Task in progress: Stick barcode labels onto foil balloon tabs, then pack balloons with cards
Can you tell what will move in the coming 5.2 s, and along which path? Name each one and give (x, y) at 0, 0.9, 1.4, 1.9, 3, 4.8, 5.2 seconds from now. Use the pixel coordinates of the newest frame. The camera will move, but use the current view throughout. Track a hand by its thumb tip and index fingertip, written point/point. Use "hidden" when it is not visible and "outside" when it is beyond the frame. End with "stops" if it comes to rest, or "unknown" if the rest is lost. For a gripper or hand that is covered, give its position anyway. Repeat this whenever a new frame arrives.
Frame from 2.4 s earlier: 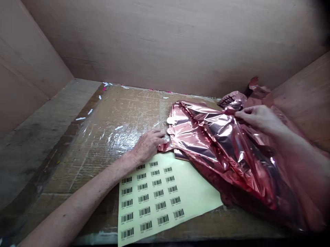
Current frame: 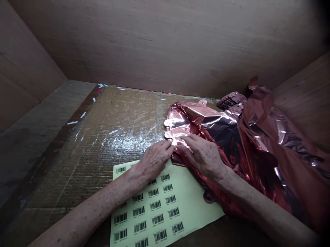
yellow barcode label sheet: (157, 202) (157, 207) (154, 208) (155, 208) (159, 202) (158, 205) (158, 205)
rose gold foil balloon: (229, 154) (262, 167) (288, 152) (288, 152) (288, 152) (288, 152) hidden
barcode label: (166, 178) (166, 178) (166, 178) (167, 178) (177, 143) hidden hidden
left hand: (166, 152)/(175, 151) (162, 155)/(168, 156) (167, 164)/(172, 152) (167, 163)/(172, 152) (169, 152)/(174, 153) (177, 142)/(182, 139) (156, 151)/(163, 154)
right hand: (180, 145)/(181, 145) (227, 115)/(234, 123) (175, 178)/(170, 176) (170, 173)/(172, 176) (180, 142)/(184, 145) (184, 143)/(187, 151) unknown

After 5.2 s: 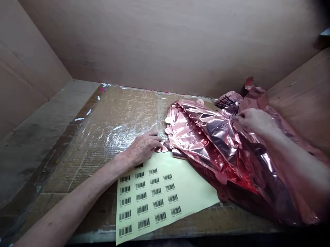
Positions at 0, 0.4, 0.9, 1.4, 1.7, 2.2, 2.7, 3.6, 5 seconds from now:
yellow barcode label sheet: (159, 193) (161, 193) (160, 195) (162, 197) (166, 196) (166, 196) (166, 196) (152, 196) (161, 187)
rose gold foil balloon: (225, 154) (223, 156) (233, 156) (223, 151) (234, 155) (245, 156) (269, 160) (268, 144) (268, 144)
barcode label: (153, 172) (153, 172) (153, 172) (153, 172) (153, 172) (153, 172) (153, 172) (155, 173) (178, 139)
left hand: (158, 145)/(165, 148) (163, 155)/(167, 149) (183, 145)/(188, 139) (169, 148)/(175, 140) (178, 149)/(179, 147) (222, 131)/(219, 117) (176, 136)/(182, 130) (155, 154)/(161, 146) (171, 147)/(174, 145)

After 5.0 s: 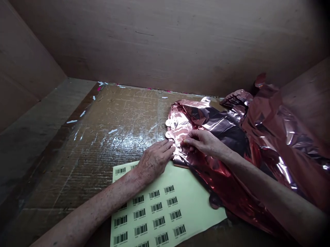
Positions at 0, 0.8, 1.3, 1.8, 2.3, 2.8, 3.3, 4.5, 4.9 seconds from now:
yellow barcode label sheet: (159, 204) (160, 209) (160, 209) (160, 209) (155, 215) (157, 214) (157, 214) (158, 206) (156, 204)
rose gold foil balloon: (229, 154) (235, 161) (239, 163) (265, 171) (298, 157) stops
barcode label: (169, 189) (169, 189) (169, 189) (169, 189) (169, 189) (169, 189) (172, 189) (178, 144) hidden
left hand: (171, 154)/(175, 151) (169, 149)/(173, 153) (179, 148)/(181, 142) (169, 151)/(173, 155) (171, 159)/(178, 151) (172, 161)/(177, 152) (171, 161)/(176, 152) (170, 157)/(180, 150) (163, 154)/(174, 156)
right hand: (182, 140)/(187, 146) (182, 152)/(181, 152) (185, 147)/(185, 151) (228, 117)/(231, 125) (179, 190)/(174, 186) (175, 187)/(174, 189) (176, 184)/(179, 189) (181, 142)/(184, 143) (183, 156)/(182, 155)

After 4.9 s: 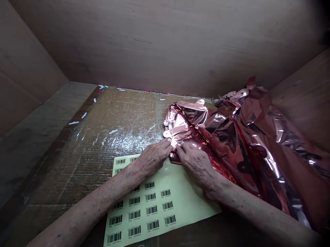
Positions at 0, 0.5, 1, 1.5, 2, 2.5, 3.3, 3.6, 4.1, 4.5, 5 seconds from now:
rose gold foil balloon: (224, 156) (230, 159) (230, 159) (231, 159) (254, 164) (279, 150) stops
barcode label: (150, 185) (150, 185) (150, 185) (150, 185) (150, 185) (150, 185) (149, 189) (149, 190) (181, 141) (176, 143) hidden
left hand: (162, 152)/(172, 154) (174, 146)/(176, 146) (177, 140)/(180, 141) (182, 142)/(181, 132) (164, 154)/(170, 157) (159, 158)/(165, 152) unknown
right hand: (181, 154)/(179, 153) (179, 147)/(183, 151) (181, 144)/(184, 149) (186, 136)/(189, 143) (223, 114)/(227, 119) (162, 188)/(157, 184) (154, 183)/(157, 184) (155, 182)/(158, 187) (183, 142)/(186, 139) (179, 144)/(181, 141) (179, 144)/(181, 139)

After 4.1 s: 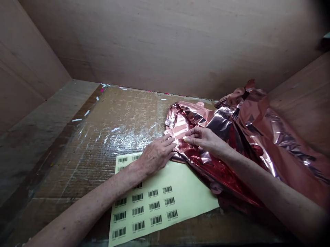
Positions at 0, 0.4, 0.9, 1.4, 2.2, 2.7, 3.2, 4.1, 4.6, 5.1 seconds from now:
rose gold foil balloon: (227, 154) (227, 154) (227, 154) (226, 155) (226, 156) (245, 165) (255, 160) (275, 149) stops
barcode label: (167, 189) (167, 189) (167, 189) (167, 189) (167, 189) (167, 189) (167, 189) (169, 193) (174, 176) (178, 143)
left hand: (173, 151)/(175, 149) (169, 148)/(175, 150) (165, 150)/(175, 149) (169, 143)/(169, 139) (182, 136)/(179, 138) (169, 155)/(166, 155) (172, 150)/(177, 146) (176, 153)/(179, 148) (175, 153)/(178, 148) (173, 151)/(176, 151)
right hand: (183, 140)/(186, 138) (179, 142)/(181, 139) (179, 142)/(181, 138) (173, 153)/(174, 146) (179, 140)/(182, 145) (221, 115)/(226, 112) unknown

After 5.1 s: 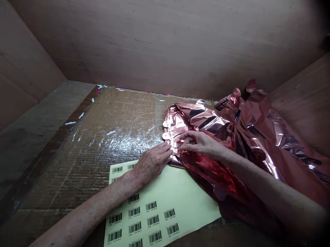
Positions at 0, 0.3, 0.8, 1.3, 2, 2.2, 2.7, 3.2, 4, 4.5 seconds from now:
rose gold foil balloon: (222, 158) (222, 158) (222, 158) (222, 158) (233, 166) (234, 164) (274, 152) stops
barcode label: (151, 206) (151, 206) (151, 206) (151, 206) (151, 206) (151, 206) (151, 206) (151, 206) (147, 204) (177, 149)
left hand: (172, 157)/(174, 156) (169, 155)/(174, 155) (165, 155)/(175, 150) (163, 149)/(171, 150) (176, 147)/(174, 140) (168, 148)/(168, 144) (171, 151)/(178, 143) (173, 155)/(177, 149) (172, 155)/(176, 150) (171, 156)/(175, 151)
right hand: (180, 146)/(178, 142) (180, 147)/(177, 141) (177, 146)/(177, 141) (174, 157)/(176, 152) (177, 150)/(184, 157) (204, 129)/(204, 135) (212, 168)/(200, 156) (176, 207)/(170, 203) (151, 200)/(154, 203) (179, 149)/(185, 154)

